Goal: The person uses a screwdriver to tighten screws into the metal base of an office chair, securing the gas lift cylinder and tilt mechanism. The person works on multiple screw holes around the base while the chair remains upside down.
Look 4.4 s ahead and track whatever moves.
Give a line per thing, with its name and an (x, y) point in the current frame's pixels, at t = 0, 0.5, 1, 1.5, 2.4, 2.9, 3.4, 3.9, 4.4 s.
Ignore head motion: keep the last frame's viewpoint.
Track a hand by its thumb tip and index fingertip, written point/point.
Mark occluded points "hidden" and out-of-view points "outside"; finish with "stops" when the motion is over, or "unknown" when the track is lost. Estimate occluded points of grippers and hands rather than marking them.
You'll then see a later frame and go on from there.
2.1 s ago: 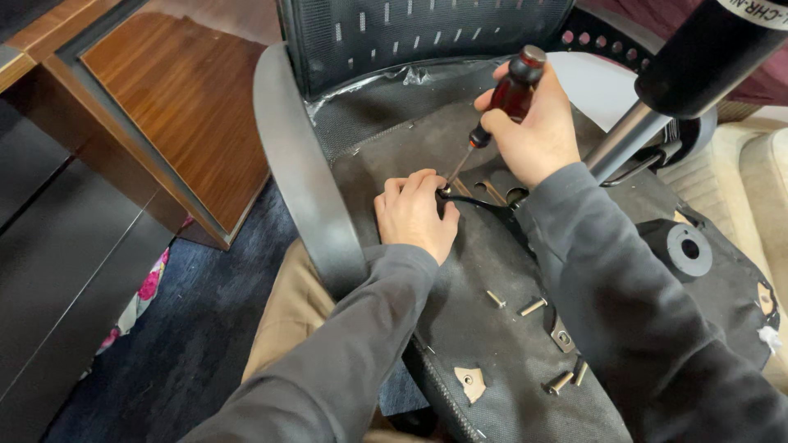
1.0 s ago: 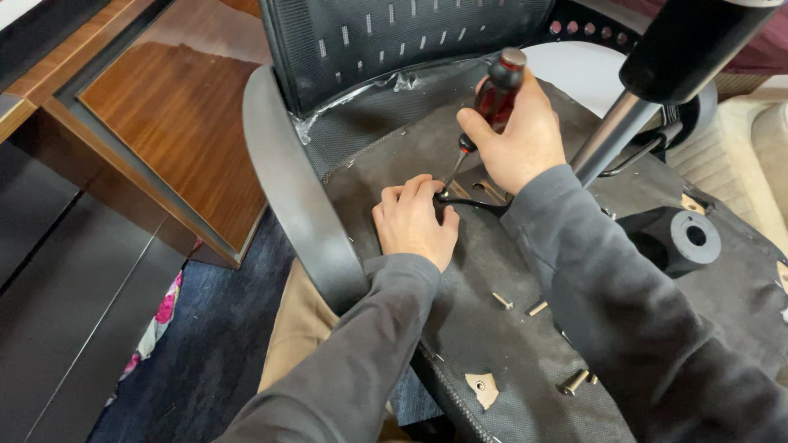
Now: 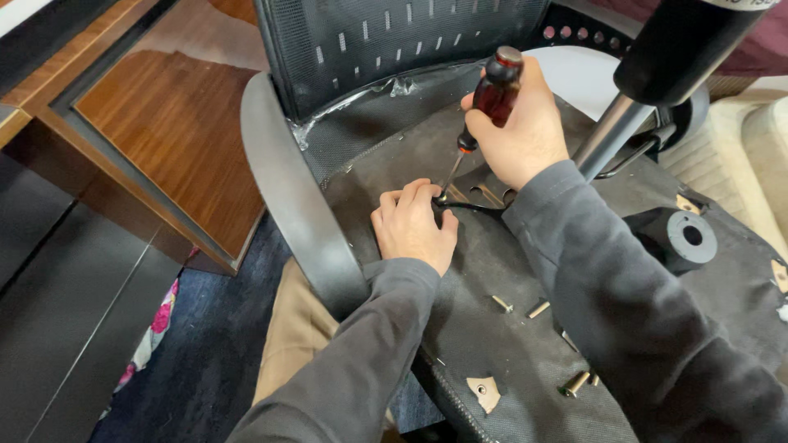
right hand: (470, 116)/(489, 79) (468, 107)/(492, 73) (454, 118)/(477, 89) (451, 121)/(469, 99) (458, 120)/(484, 94) (469, 117)/(486, 81) (469, 126)/(487, 87) stops

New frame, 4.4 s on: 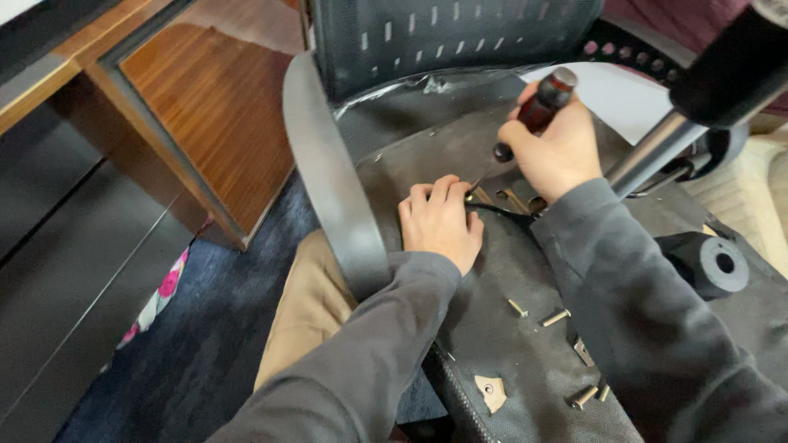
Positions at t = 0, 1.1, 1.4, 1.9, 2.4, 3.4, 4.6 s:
red and black screwdriver: (520, 130) (519, 125) (516, 125) (528, 128) (504, 128) (514, 125) (514, 120)
right hand: (506, 126)/(526, 99) (509, 124)/(525, 89) (506, 121)/(535, 91) (514, 122)/(544, 94) (480, 124)/(499, 100) (498, 127)/(518, 102) (498, 118)/(512, 93)

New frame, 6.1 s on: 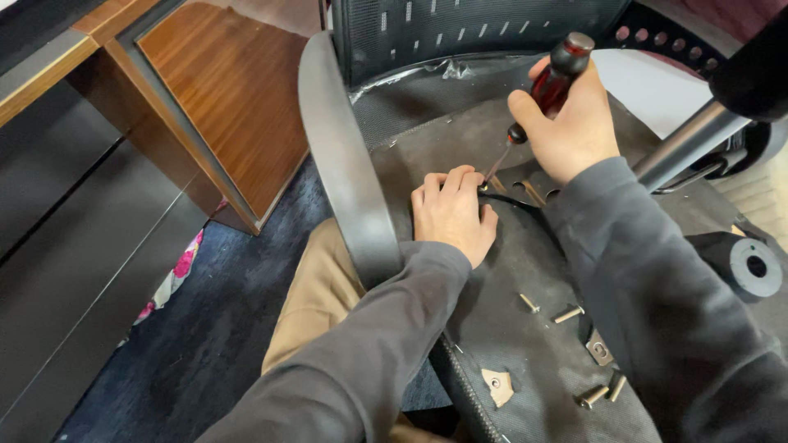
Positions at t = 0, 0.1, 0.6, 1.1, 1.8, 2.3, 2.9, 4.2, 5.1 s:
right hand: (512, 103)/(540, 73) (514, 103)/(539, 75) (510, 107)/(535, 79) (514, 95)/(540, 69) (519, 99)/(547, 69) (541, 101)/(557, 69) (528, 95)/(563, 67) (528, 112)/(560, 78) (523, 99)/(543, 64)

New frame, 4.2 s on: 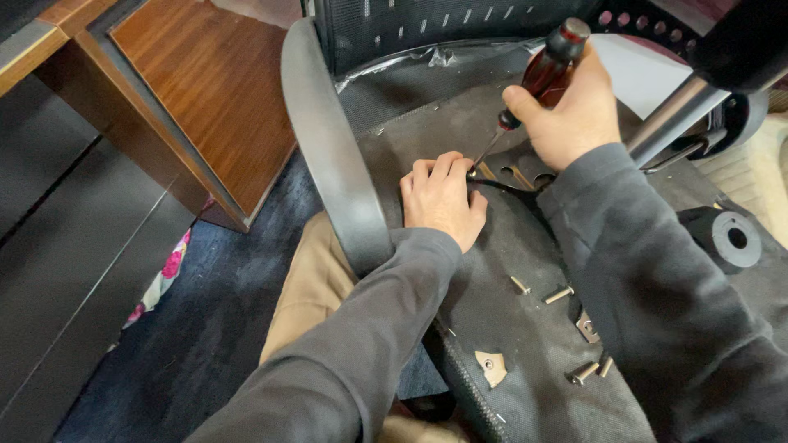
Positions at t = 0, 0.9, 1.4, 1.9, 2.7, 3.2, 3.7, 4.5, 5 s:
left hand: (474, 196)/(468, 165) (473, 197)/(467, 166) (473, 197)/(467, 167) (474, 197)/(467, 167) (474, 197)/(466, 166) (474, 196)/(466, 165) (475, 197)/(467, 166) (459, 188)/(442, 156) (393, 177)/(358, 184)
right hand: (513, 98)/(544, 63) (508, 84)/(527, 49) (520, 86)/(549, 52) (502, 89)/(531, 63) (495, 88)/(515, 73) (501, 95)/(521, 77) (503, 99)/(522, 67) (521, 92)/(536, 59) (513, 96)/(537, 64)

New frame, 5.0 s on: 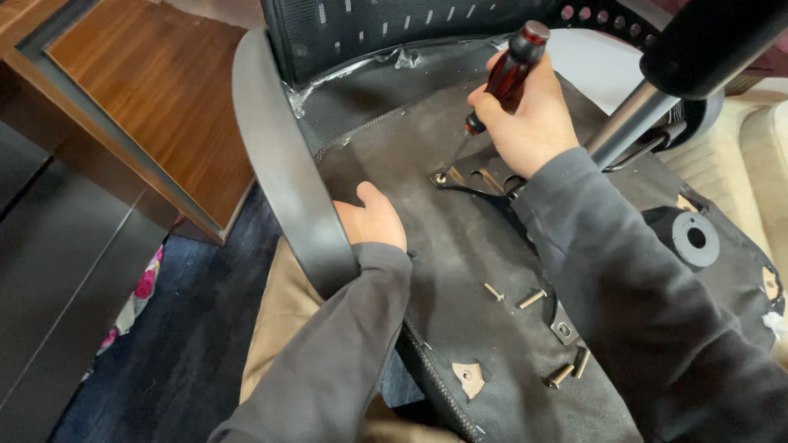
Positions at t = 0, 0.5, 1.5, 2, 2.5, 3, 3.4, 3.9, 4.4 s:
red and black screwdriver: (490, 103) (491, 100) (496, 102) (501, 108) (495, 109) (499, 115) (497, 120) (489, 104) (493, 99)
left hand: (363, 187)/(328, 195) (357, 195)/(308, 194) (420, 206)/(421, 176) (419, 208)/(426, 180) (420, 213)/(430, 171) stops
right hand: (477, 100)/(498, 65) (479, 95)/(502, 66) (475, 101)/(498, 78) (490, 117)/(511, 82) (483, 117)/(499, 83) (482, 114)/(506, 90) (474, 124)/(494, 107) (476, 111)/(500, 80) (483, 100)/(504, 56)

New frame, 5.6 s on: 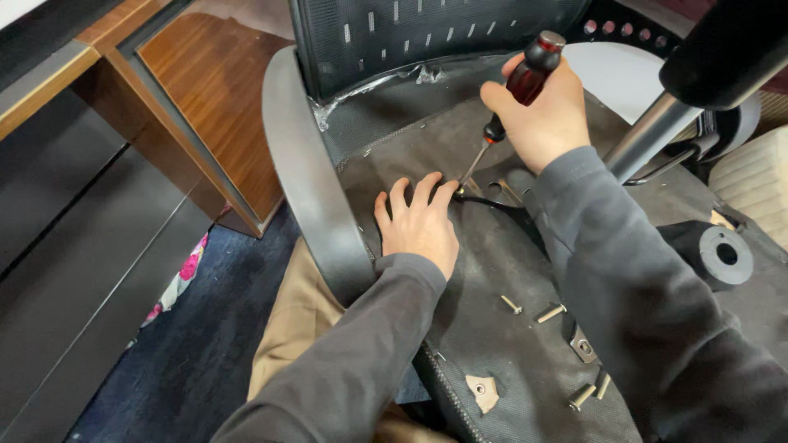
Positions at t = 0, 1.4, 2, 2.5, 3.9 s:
red and black screwdriver: (507, 110) (502, 108) (512, 118) (511, 120) (519, 198)
left hand: (439, 220)/(448, 183) (438, 222)/(447, 182) (442, 224)/(449, 184) (442, 223)/(448, 183) (456, 190)/(457, 186)
right hand: (489, 94)/(509, 73) (497, 99)/(523, 67) (488, 105)/(514, 86) (488, 122)/(511, 96) (505, 186)/(522, 175)

